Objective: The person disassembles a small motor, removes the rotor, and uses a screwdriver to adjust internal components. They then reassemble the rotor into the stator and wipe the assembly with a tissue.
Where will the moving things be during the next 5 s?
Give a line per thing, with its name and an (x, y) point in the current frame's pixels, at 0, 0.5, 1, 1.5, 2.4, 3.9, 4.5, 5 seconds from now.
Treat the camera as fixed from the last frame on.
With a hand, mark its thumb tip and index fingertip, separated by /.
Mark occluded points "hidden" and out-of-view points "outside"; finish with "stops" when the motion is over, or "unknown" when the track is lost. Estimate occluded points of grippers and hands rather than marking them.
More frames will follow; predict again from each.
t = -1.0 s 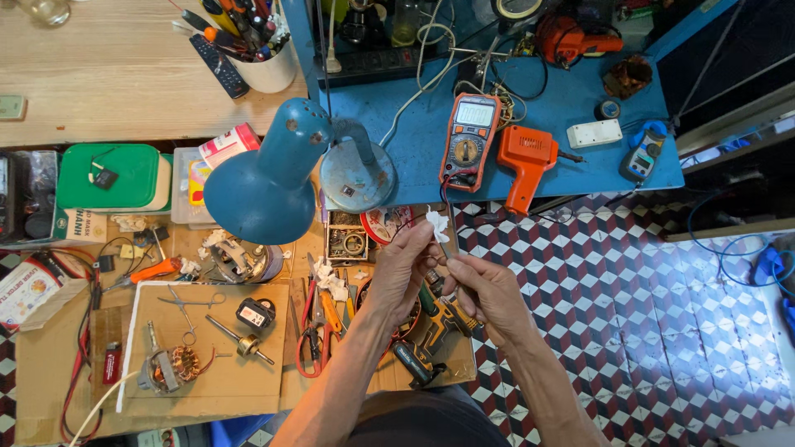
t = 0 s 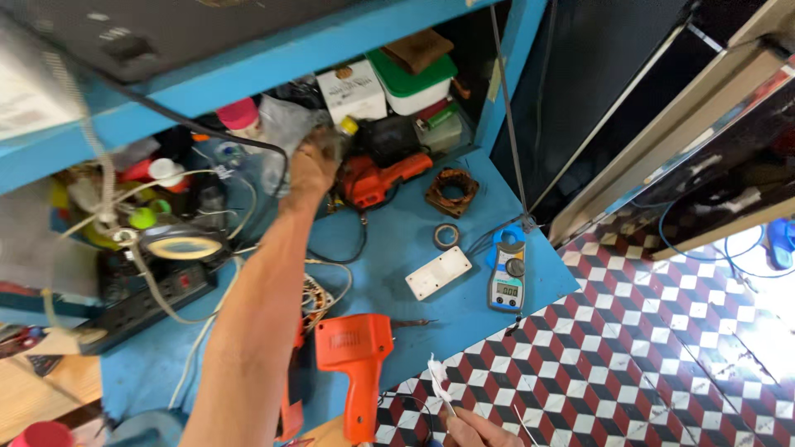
thin metal tool with white tissue on its tip: (441, 385) (470, 385) (488, 432) outside outside outside outside outside
clear plastic bottle with yellow cap: (332, 140) (321, 154) outside outside outside outside outside outside
left hand: (331, 145)/(325, 131) (338, 165)/(308, 137) outside outside outside outside outside outside
right hand: (458, 418)/(450, 415) (488, 419)/(477, 416) outside outside outside outside outside outside

